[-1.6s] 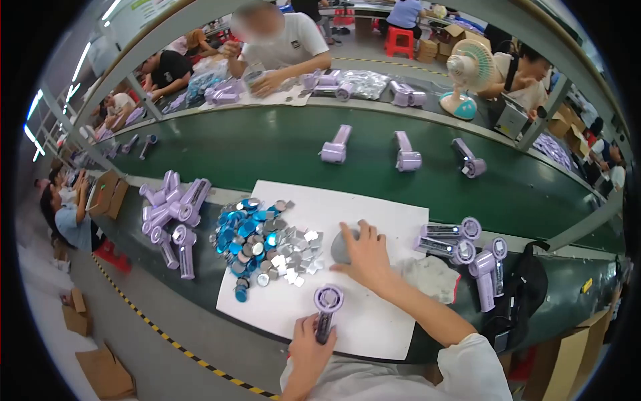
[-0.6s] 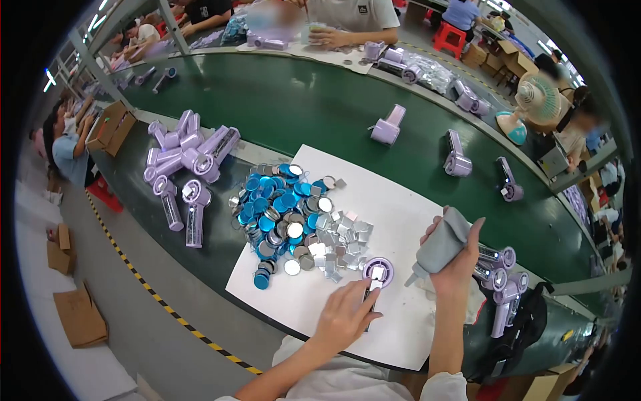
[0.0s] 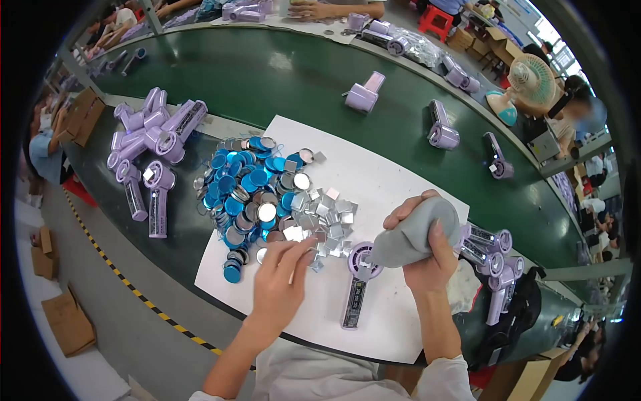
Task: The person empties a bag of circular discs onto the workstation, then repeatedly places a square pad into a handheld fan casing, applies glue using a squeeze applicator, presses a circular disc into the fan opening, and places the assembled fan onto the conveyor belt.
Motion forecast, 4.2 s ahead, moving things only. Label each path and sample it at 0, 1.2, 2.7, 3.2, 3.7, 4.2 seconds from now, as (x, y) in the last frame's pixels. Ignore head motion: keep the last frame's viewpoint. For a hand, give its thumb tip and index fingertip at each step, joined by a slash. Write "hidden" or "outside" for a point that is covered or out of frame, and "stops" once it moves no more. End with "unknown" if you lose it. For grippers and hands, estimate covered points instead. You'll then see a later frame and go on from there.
grey glue squeeze bottle: (413, 237) (443, 240) (448, 236) stops
silver square pad: hidden (351, 250) (363, 255) (374, 258) (372, 260) (365, 266)
left hand: (309, 259)/(311, 244) (368, 257)/(364, 247) (368, 259)/(364, 247) (369, 263)/(369, 254) (366, 263)/(364, 256) (363, 254)/(360, 237)
right hand: (440, 226)/(418, 193) (488, 229)/(464, 191) (500, 212)/(476, 183) stops

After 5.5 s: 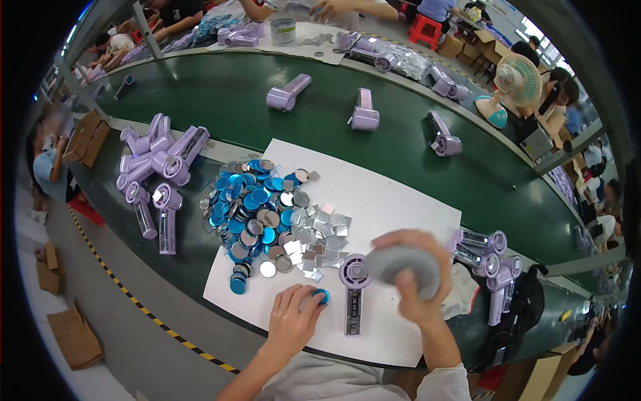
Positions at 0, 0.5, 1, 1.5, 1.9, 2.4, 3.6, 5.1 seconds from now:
grey glue squeeze bottle: (401, 269) (401, 223) (405, 224) (405, 224) (405, 224) (405, 224) hidden (422, 217)
lilac handheld fan: (355, 290) (355, 290) (357, 293) (355, 297) (345, 314) (333, 307) (263, 91) (263, 91)
lilac handheld fan: (364, 111) (364, 111) (364, 111) (364, 111) (364, 111) (364, 111) (305, 96) (337, 303)
blue circular disc: (322, 297) (368, 271) (363, 282) hidden hidden hidden (274, 70) (274, 70)
left hand: (321, 308)/(320, 296) (356, 285)/(357, 267) (362, 307)/(354, 275) (364, 324)/(361, 298) (356, 344)/(369, 324) (355, 339)/(359, 316) (284, 338)/(275, 319) (327, 311)/(332, 296)
right hand: (386, 271)/(392, 238) (403, 203)/(410, 191) (368, 300)/(364, 275) (367, 320)/(369, 290) (354, 334)/(355, 316) (349, 332)/(356, 303) (312, 118)/(319, 89) (465, 192)/(431, 183)

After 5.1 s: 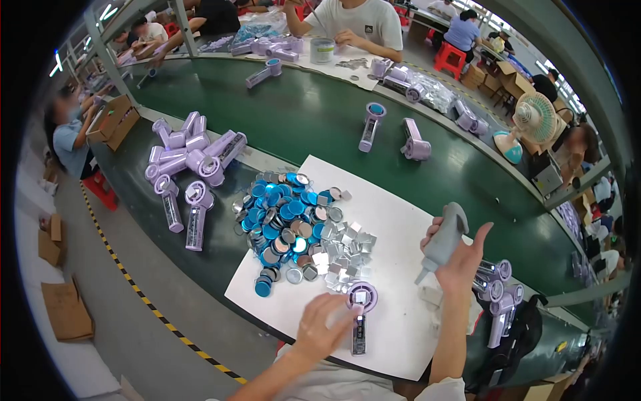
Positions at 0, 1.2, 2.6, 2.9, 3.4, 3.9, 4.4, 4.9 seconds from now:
grey glue squeeze bottle: (443, 241) (413, 298) (446, 280) (438, 278) (428, 285) (399, 288) (426, 267) (407, 257)
blue circular disc: hidden hidden hidden hidden hidden hidden (297, 246) (322, 317)
silver square pad: hidden (349, 289) (363, 295) stops
left hand: (348, 318)/(357, 304) (345, 295)/(349, 289) (362, 299)/(358, 291) (361, 299)/(358, 289) (310, 261)/(310, 249) (285, 244)/(289, 235) (306, 267)/(304, 259) (327, 328)/(329, 312)
right hand: (479, 222)/(452, 212) (437, 284)/(414, 280) (482, 255)/(462, 251) (474, 250)/(455, 248) (461, 264)/(439, 263) (416, 270)/(396, 271) (429, 254)/(414, 256) (411, 249)/(414, 241)

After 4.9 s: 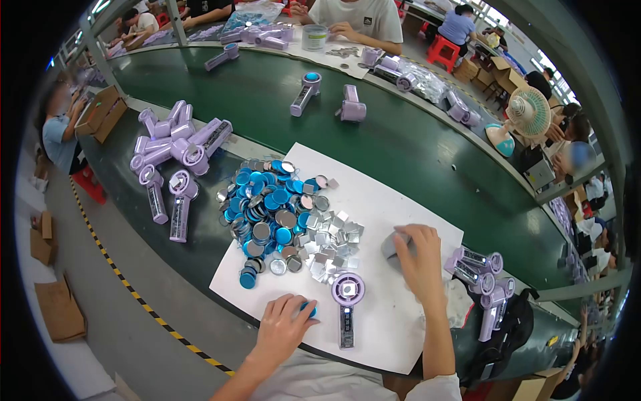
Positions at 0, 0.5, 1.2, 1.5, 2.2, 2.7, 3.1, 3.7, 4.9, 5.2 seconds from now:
lilac handheld fan: (347, 306) (347, 306) (352, 303) (355, 308) (343, 323) (325, 291) (410, 150) (371, 117) stops
lilac handheld fan: (352, 105) (352, 105) (352, 105) (352, 105) (352, 105) (352, 105) (352, 105) (267, 78) (356, 317) (359, 313)
blue circular disc: (309, 310) (357, 284) (362, 287) (355, 288) (333, 292) (313, 274) (345, 192) (378, 102) stops
left hand: (314, 321)/(315, 305) (349, 302)/(349, 289) (352, 309)/(343, 279) (357, 331)/(360, 309) (315, 295)/(326, 284) (328, 279)/(307, 254) (243, 269)/(233, 252) (259, 272)/(230, 254) (361, 321)/(362, 296) (366, 312)/(363, 295)
right hand: (400, 240)/(403, 231) (386, 291)/(383, 276) (355, 298)/(353, 276) (365, 335)/(362, 297) (351, 325)/(355, 287) (344, 327)/(355, 287) (415, 165)/(425, 154) (305, 109)/(308, 82) (391, 279)/(401, 253) (392, 266)/(411, 236)

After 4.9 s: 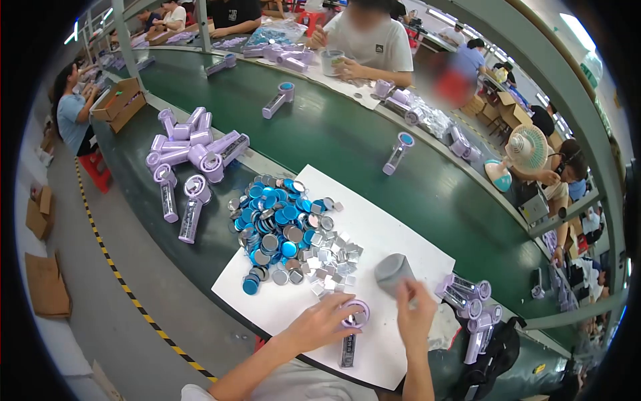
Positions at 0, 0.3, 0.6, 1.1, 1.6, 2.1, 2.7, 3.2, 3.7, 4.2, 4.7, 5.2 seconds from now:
grey glue squeeze bottle: (395, 274) (391, 274) (416, 278) (417, 279) (395, 296) (413, 304) (399, 296) (387, 314) (427, 297) (427, 298) (403, 294) (376, 318)
blue circular disc: hidden hidden hidden (251, 286) (251, 286) (251, 286) (251, 286) (251, 286) (251, 286) (251, 286) (309, 307) (319, 324)
silver square pad: hidden hidden hidden hidden (343, 295) (358, 305) (356, 307) (352, 307) (360, 305) (357, 309) (357, 309) hidden
left hand: (355, 333)/(358, 308) (360, 324)/(359, 308) (351, 337)/(357, 323) (310, 296)/(318, 282) (335, 299)/(335, 293) (352, 307)/(352, 301) (344, 321)/(351, 313) (342, 326)/(351, 320) (358, 306)/(356, 297) (322, 295)/(318, 282) (299, 308)/(301, 300) (319, 333)/(320, 321)
right hand: (385, 296)/(396, 274) (387, 285)/(406, 260) (422, 267)/(415, 254) (453, 255)/(419, 244) (413, 285)/(398, 262) (437, 298)/(424, 270) (427, 283)/(412, 263) (401, 312)/(395, 283) (465, 275)/(452, 260) (466, 276)/(451, 261) (435, 279)/(415, 262) (367, 317)/(375, 294)

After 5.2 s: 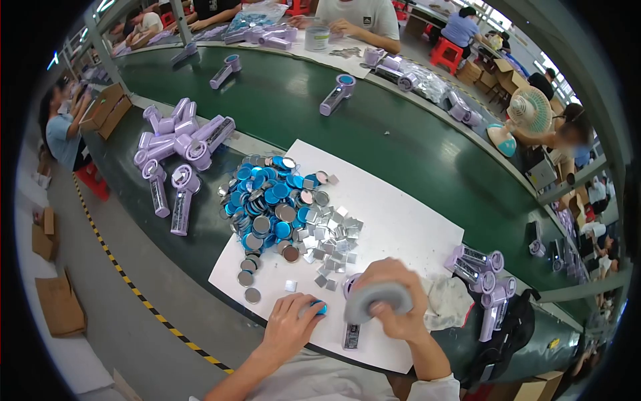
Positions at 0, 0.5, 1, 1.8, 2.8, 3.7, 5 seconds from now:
grey glue squeeze bottle: (379, 300) (396, 230) (407, 232) (407, 232) (407, 232) (439, 226) (380, 290)
lilac handheld fan: (353, 311) (353, 311) (362, 302) (342, 286) (394, 124) stops
lilac handheld fan: (183, 195) (183, 195) (183, 195) (183, 195) (185, 188) (368, 300) (359, 303)
blue circular disc: (319, 309) (363, 290) (367, 305) (337, 274) (403, 110) stops
left hand: (321, 319)/(321, 306) (361, 301)/(363, 282) (368, 320)/(362, 286) (347, 293)/(324, 265) (195, 207)/(183, 193) (368, 328)/(378, 300) (336, 279)/(336, 269)
right hand: (366, 301)/(373, 274) (394, 225)/(403, 211) (369, 311)/(368, 286) (343, 318)/(364, 278) (406, 204)/(406, 183) (462, 209)/(437, 204) (372, 297)/(372, 264)

